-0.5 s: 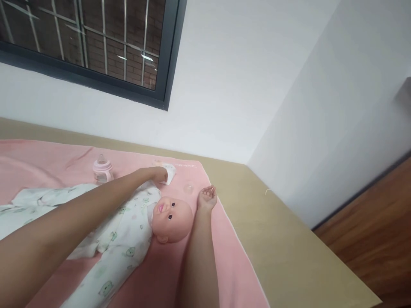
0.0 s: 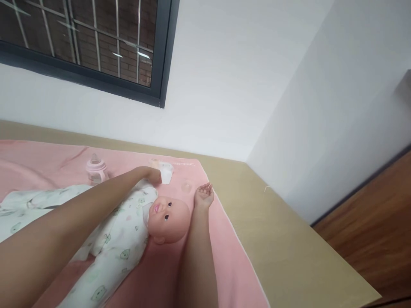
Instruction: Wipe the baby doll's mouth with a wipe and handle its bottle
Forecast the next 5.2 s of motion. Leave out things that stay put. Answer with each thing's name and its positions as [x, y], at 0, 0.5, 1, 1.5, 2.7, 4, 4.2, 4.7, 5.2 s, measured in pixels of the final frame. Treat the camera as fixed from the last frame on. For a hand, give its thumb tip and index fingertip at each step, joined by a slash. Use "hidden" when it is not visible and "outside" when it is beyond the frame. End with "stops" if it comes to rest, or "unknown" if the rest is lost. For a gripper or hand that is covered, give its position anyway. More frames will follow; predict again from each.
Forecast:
white wipe: [166, 176] [169, 176] [170, 180] [161, 170] [149, 205] [154, 196] [155, 195] [156, 202] [155, 197]
left hand: [164, 186]/[163, 184] [157, 178]/[169, 177] [151, 183]/[165, 185] [168, 179]/[167, 172] [152, 209]/[141, 212] [152, 199]/[153, 203] [153, 198]/[154, 201] [157, 204]/[154, 208] [158, 200]/[156, 205]
right hand: [209, 189]/[209, 187] [200, 177]/[197, 173] [182, 186]/[176, 183] [181, 177]/[171, 172] [204, 189]/[205, 185] stops

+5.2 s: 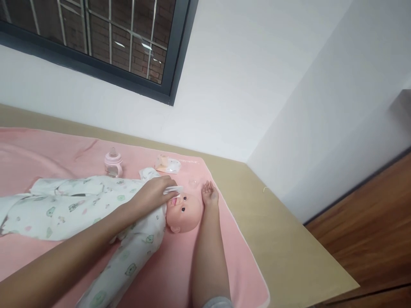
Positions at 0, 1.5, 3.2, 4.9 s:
white wipe: [173, 190] [172, 189] [175, 166] [173, 172]
left hand: [177, 193]/[173, 197] [176, 193]/[173, 196] [137, 150]/[133, 141] [120, 169]/[115, 154]

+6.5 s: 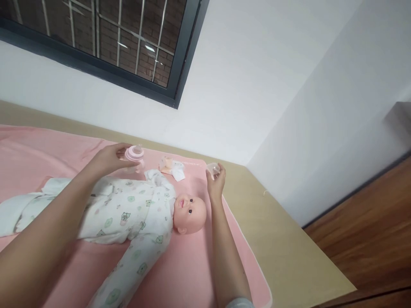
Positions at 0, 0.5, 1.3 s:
pink baby bottle: [134, 157] [165, 181] [167, 179]
clear bottle cap: [214, 169] [190, 165] [176, 168]
left hand: [142, 164]/[136, 150] [169, 190]/[178, 170] [170, 188]/[175, 159]
right hand: [207, 172]/[217, 164] [184, 175]/[192, 153] [161, 193]/[177, 155]

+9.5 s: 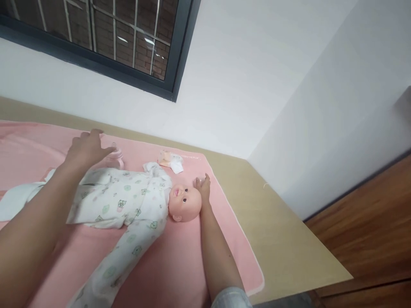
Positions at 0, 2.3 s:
left hand: [124, 146]/[101, 134] [192, 157]/[188, 150]

